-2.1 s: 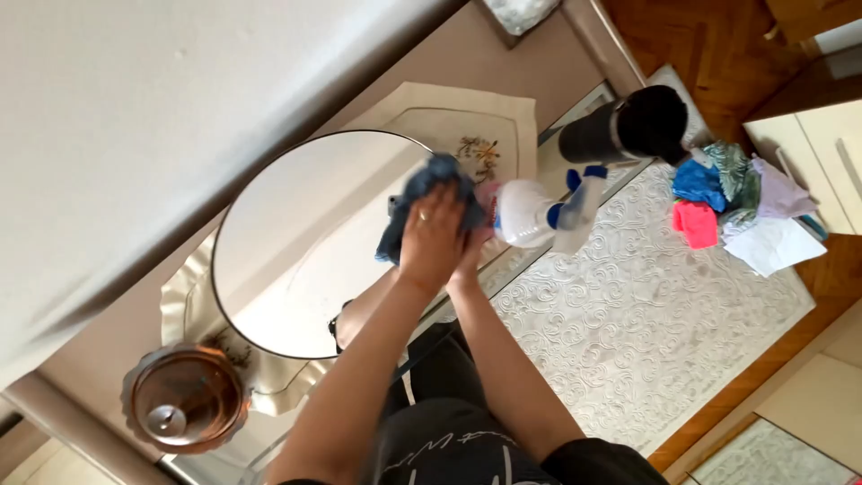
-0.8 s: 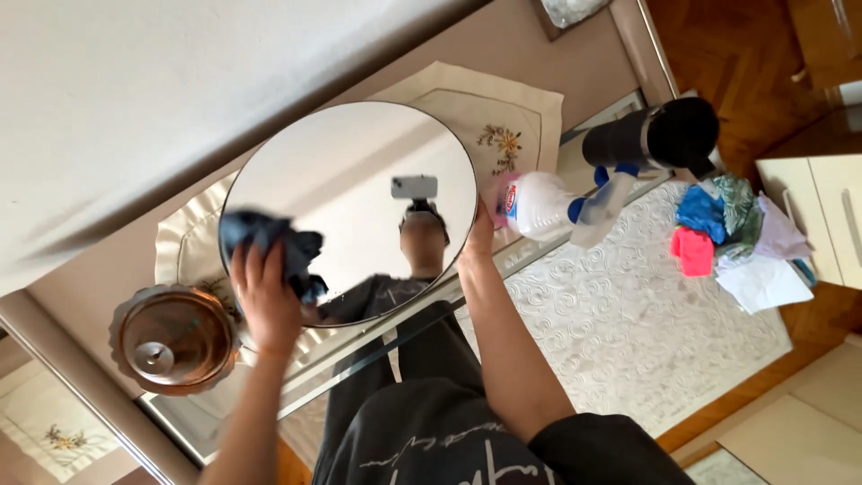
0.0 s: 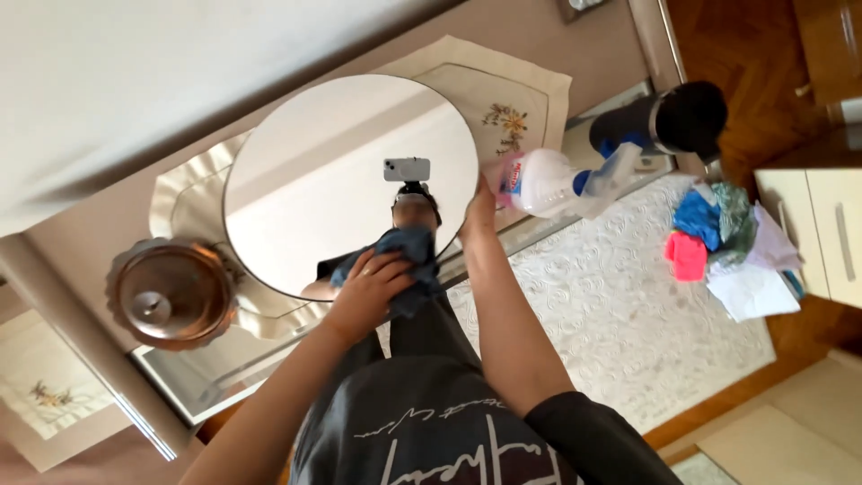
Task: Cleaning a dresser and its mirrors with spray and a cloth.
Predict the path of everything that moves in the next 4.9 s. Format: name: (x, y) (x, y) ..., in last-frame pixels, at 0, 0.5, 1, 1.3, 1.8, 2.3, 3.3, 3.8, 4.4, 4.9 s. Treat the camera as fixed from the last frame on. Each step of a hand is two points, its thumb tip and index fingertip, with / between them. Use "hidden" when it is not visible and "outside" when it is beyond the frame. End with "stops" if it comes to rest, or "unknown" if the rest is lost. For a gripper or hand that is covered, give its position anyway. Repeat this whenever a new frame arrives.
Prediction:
dark blue cleaning cloth: (397, 267) (252, 277) (205, 405) outside outside outside outside outside outside outside
oval mirror tray: (352, 187) (364, 191) (360, 223) (282, 415) outside outside outside outside outside outside
left hand: (392, 295)/(413, 279) (264, 308)/(273, 289) (191, 424)/(178, 391) outside outside outside outside outside outside outside
right hand: (474, 170)/(461, 164) (484, 171)/(461, 160) (529, 253)/(490, 210) outside/(464, 462) outside outside outside outside outside outside

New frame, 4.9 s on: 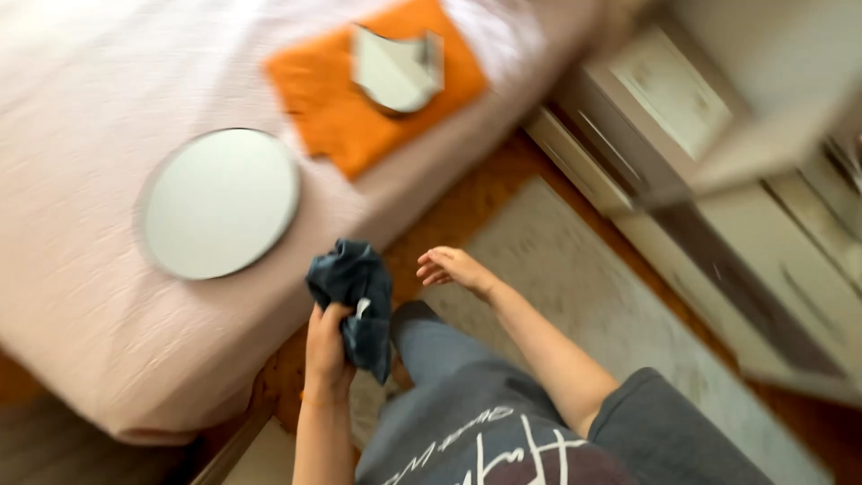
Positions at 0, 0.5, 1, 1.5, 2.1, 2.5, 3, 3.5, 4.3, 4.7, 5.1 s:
dark blue cleaning cloth: (354, 299) (628, 337) (761, 310) outside outside outside outside outside outside outside outside
left hand: (347, 308)/(349, 278) (621, 333)/(631, 328) (761, 296)/(766, 298) outside outside outside outside outside outside outside outside
right hand: (432, 251)/(422, 261) (666, 392)/(700, 317) outside outside outside outside outside outside outside outside outside

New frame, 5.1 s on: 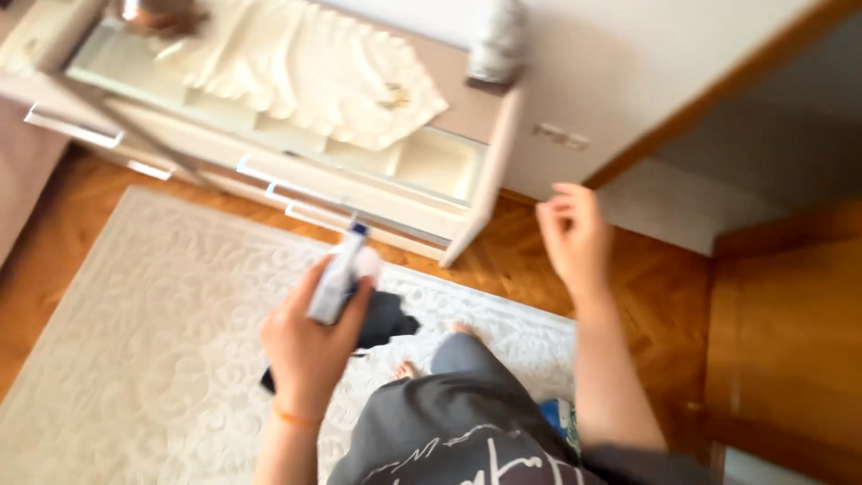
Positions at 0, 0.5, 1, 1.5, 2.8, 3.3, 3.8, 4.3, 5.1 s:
dark blue cleaning cloth: (380, 321) (136, 214) (17, 117) outside outside outside outside outside outside
spray bottle with pink cleaner: (347, 269) (120, 200) (28, 127) outside outside outside outside outside (28, 59)
copper lidded dish: (159, 13) (159, 13) (190, 27) (64, 11) outside outside outside stops
left hand: (367, 280)/(335, 255) (104, 190)/(85, 191) outside outside outside outside outside outside outside/(10, 3)
right hand: (545, 207)/(560, 190) (291, 106)/(291, 110) (233, 60)/(236, 65) (148, 38)/(151, 35) outside outside outside outside (290, 152)/(309, 153)

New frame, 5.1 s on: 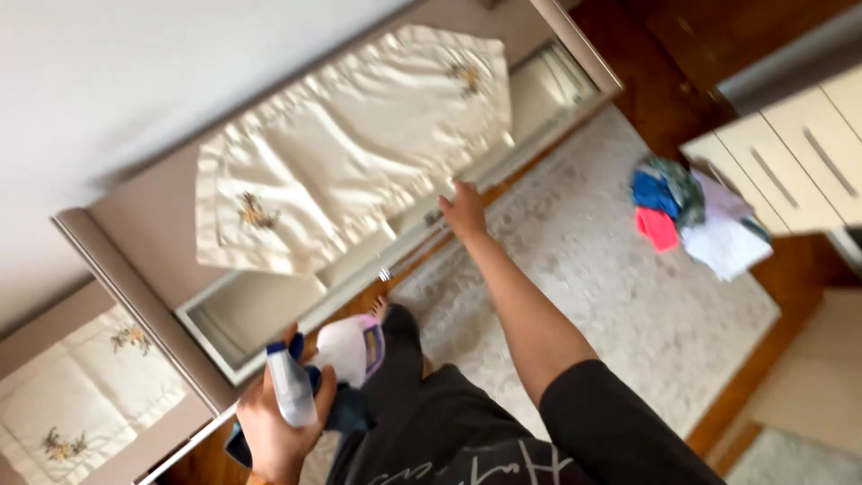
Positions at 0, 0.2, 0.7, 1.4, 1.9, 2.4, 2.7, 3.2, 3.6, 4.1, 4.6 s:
dark blue cleaning cloth: (339, 411) (333, 362) (373, 324) outside outside outside outside outside outside outside outside
spray bottle with pink cleaner: (323, 361) (320, 316) (343, 288) outside outside outside outside outside outside (423, 468) outside
cream embroidered table runner: (353, 148) (354, 151) (429, 94) (275, 389) outside outside outside outside outside hidden hidden
left hand: (326, 373)/(287, 331) (322, 325)/(290, 285) (349, 306)/(302, 279) outside outside outside outside outside outside outside/(303, 465) (372, 484)/(356, 434)
right hand: (439, 204)/(452, 186) (422, 183)/(425, 169) (445, 96)/(442, 89) (281, 444)/(274, 431) outside outside outside outside outside (413, 451)/(387, 410) (406, 443)/(343, 402)

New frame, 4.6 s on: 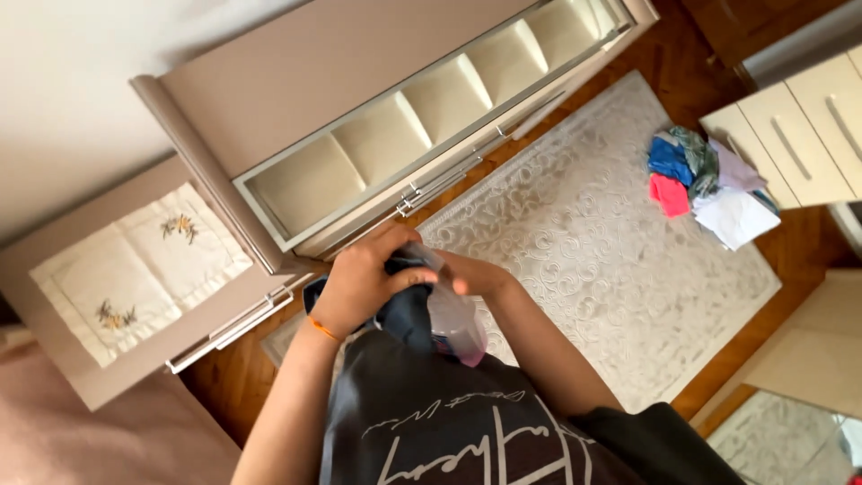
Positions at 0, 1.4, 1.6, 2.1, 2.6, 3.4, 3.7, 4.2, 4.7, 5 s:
dark blue cleaning cloth: (404, 307) (341, 226) (402, 177) (463, 131) (367, 187) (242, 150) (173, 84) (275, 244) (166, 91) (250, 64)
spray bottle with pink cleaner: (448, 310) (506, 177) (553, 147) (586, 118) (482, 133) (400, 146) (386, 130) (377, 113) (395, 99) (445, 61)
left hand: (436, 285)/(422, 247) (348, 170)/(328, 148) (409, 127)/(387, 109) (452, 80)/(432, 74) (318, 173)/(330, 180) (288, 153)/(259, 134) (211, 90)/(181, 69) (319, 239)/(287, 228) (199, 88)/(171, 77) (266, 44)/(244, 43)
right hand: (457, 278)/(394, 259) (506, 110)/(508, 117) (560, 78)/(557, 93) (569, 70)/(567, 73) (447, 114)/(447, 116) (373, 148)/(371, 135) (361, 137)/(358, 117) (351, 121)/(343, 104) (370, 102)/(366, 90) (422, 65)/(414, 53)

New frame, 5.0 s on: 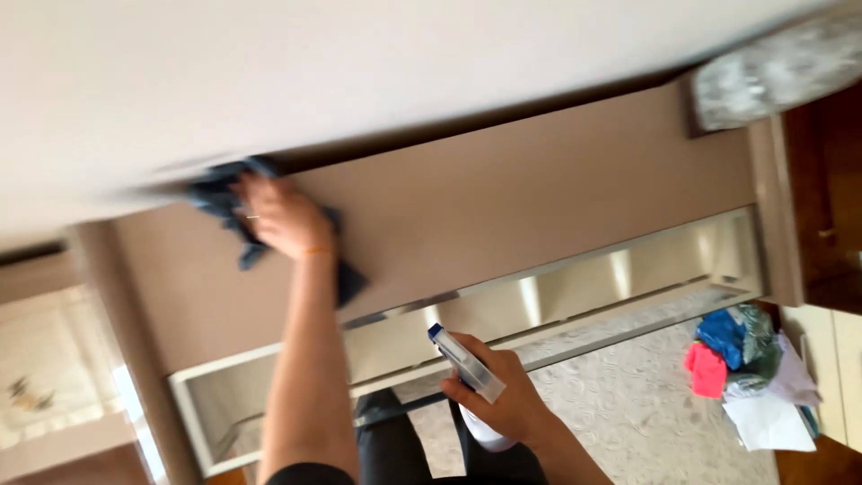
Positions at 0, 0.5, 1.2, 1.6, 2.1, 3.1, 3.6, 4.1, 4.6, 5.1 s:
dark blue cleaning cloth: (249, 202) (590, 110) (612, 213) (193, 266) (438, 231) (435, 257) (241, 403) (651, 280) (695, 314) (537, 370)
spray bottle with pink cleaner: (475, 387) (708, 321) (659, 369) (509, 423) (651, 399) (615, 455) outside (729, 440) (839, 413) (719, 243)
left hand: (279, 179)/(251, 171) (622, 118)/(611, 90) (611, 238)/(618, 220) (236, 278)/(226, 253) (465, 249)/(454, 225) (445, 286)/(453, 257) (284, 389)/(272, 374) (658, 305)/(672, 276) (691, 334)/(697, 328) (520, 344)/(519, 329)
right hand: (443, 382)/(443, 335) (676, 323)/(683, 279) (638, 363)/(638, 322) (494, 421)/(488, 379) (631, 401)/(628, 372) (586, 461)/(582, 410) outside (698, 444)/(695, 394) (815, 404)/(813, 378) (672, 242)/(747, 205)

